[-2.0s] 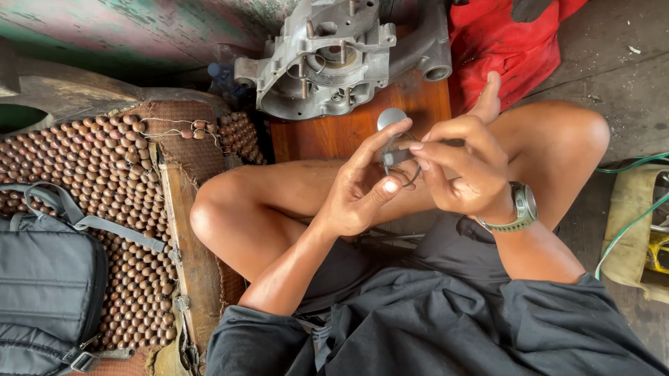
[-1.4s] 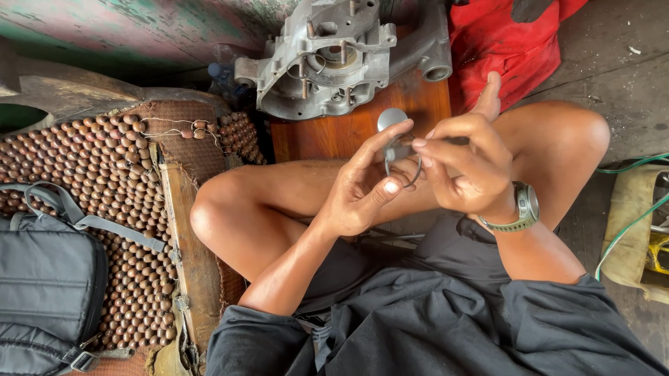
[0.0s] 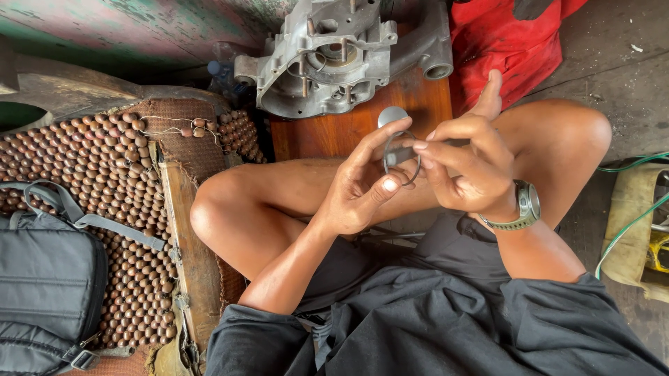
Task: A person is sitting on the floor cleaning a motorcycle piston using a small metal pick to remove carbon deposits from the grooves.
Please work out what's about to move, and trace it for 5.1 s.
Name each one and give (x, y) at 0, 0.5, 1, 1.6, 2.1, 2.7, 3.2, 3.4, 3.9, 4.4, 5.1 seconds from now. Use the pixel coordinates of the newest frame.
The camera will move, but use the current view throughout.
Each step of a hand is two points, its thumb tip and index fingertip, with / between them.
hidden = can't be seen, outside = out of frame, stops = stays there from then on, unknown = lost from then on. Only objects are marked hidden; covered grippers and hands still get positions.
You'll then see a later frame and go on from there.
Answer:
right hand: (423, 148)/(418, 146) (427, 142)/(422, 140) (423, 144)/(416, 143) (420, 150)/(406, 145) (427, 144)/(423, 140) (429, 140)/(424, 134) (428, 151)/(413, 142) (428, 144)/(424, 138) (422, 149)/(416, 144) (425, 143)/(419, 139) (428, 139)/(421, 133)

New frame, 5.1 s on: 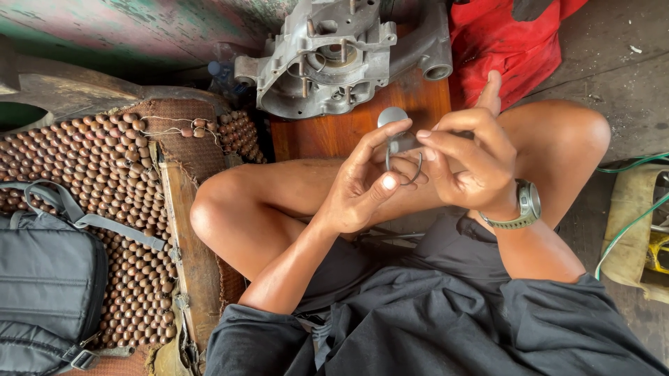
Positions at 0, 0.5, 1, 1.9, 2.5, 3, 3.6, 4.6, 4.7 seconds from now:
small grey wire brush: (416, 141) (416, 137) (412, 146) (415, 142) (417, 139) (411, 148) (413, 141) (413, 140) (407, 152)
right hand: (429, 139)/(421, 134) (428, 136)/(422, 130) (423, 144)/(416, 140) (428, 140)/(422, 135) (428, 137)/(424, 131) (426, 146)/(412, 139) (424, 143)/(418, 135) (424, 142)/(420, 134) (419, 149)/(409, 144)

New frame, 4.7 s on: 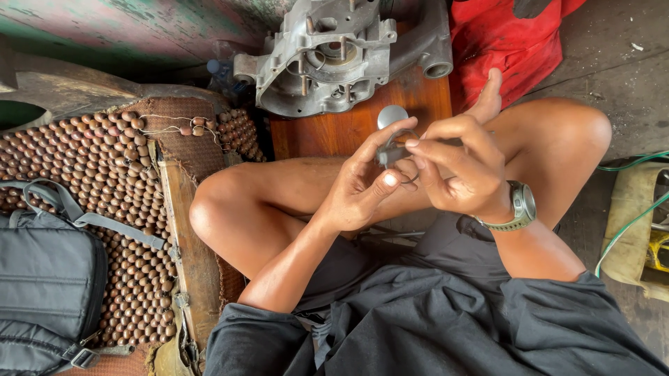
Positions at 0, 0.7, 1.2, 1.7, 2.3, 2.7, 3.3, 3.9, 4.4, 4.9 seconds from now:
thin metal piston ring: (402, 157) (401, 157) (403, 160) (401, 157) (403, 160) (402, 161) (404, 162) (383, 147) (410, 139) (412, 131)
small grey wire brush: (406, 150) (404, 151) (411, 138) (404, 150) (407, 147) (405, 147) (408, 142) (419, 130) (417, 130) (425, 115)
left hand: (398, 176)/(406, 123) (397, 173)/(408, 121) (397, 175)/(407, 122) (394, 173)/(405, 121) (396, 174)/(409, 124) (395, 176)/(406, 126) (395, 177)/(388, 116) (348, 159)/(380, 105) (386, 124)/(396, 98) (362, 123)/(363, 93)
right hand: (418, 147)/(407, 142) (417, 151)/(407, 143) (422, 138)/(420, 130) (416, 150)/(408, 139) (418, 147)/(408, 136) (417, 146)/(406, 137) (420, 143)/(410, 130) (432, 140)/(430, 127) (429, 139)/(422, 129) (432, 137)/(431, 115)

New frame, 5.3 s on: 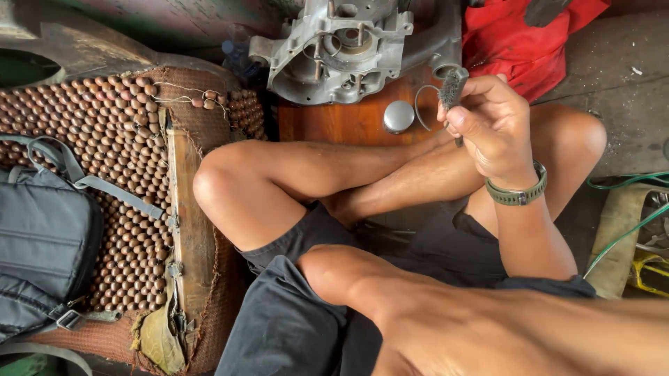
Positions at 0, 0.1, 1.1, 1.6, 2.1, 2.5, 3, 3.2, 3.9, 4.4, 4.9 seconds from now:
thin metal piston ring: (432, 108) (431, 108) (432, 111) (431, 80) (430, 37) (399, 59) (404, 80) stops
small grey wire brush: (453, 96) (451, 96) (455, 99) (489, 78) outside (449, 23) (431, 51) (414, 67) (417, 72) (416, 69) (415, 66)
left hand: (352, 247)/(560, 214) (341, 232)/(545, 178) (316, 195)/(359, 122) (374, 130)/(496, 124) (390, 38)/(416, 26) (375, 69)/(388, 79) (383, 91)/(390, 93) (394, 99)/(396, 56) (404, 102)/(407, 51) stops
right hand: (450, 112)/(454, 91) (450, 111)/(454, 90) (455, 119)/(458, 98) (477, 114)/(484, 89) (463, 31)/(464, 3) (461, 48)/(469, 23) (435, 59)/(432, 42) (428, 70)/(421, 54) stops

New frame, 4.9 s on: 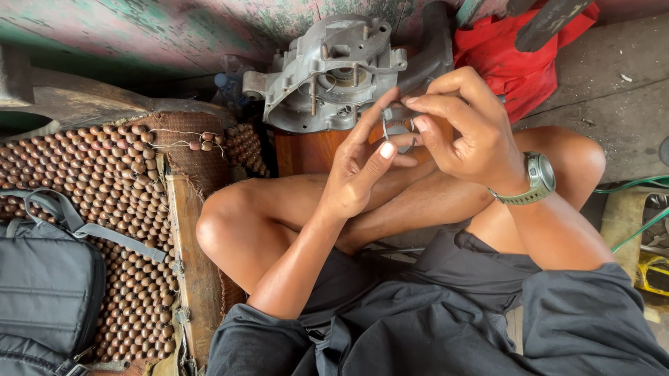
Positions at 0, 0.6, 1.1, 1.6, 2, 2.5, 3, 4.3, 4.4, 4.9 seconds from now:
small grey wire brush: (406, 112) (408, 121) (407, 124) (410, 115) (411, 125) stops

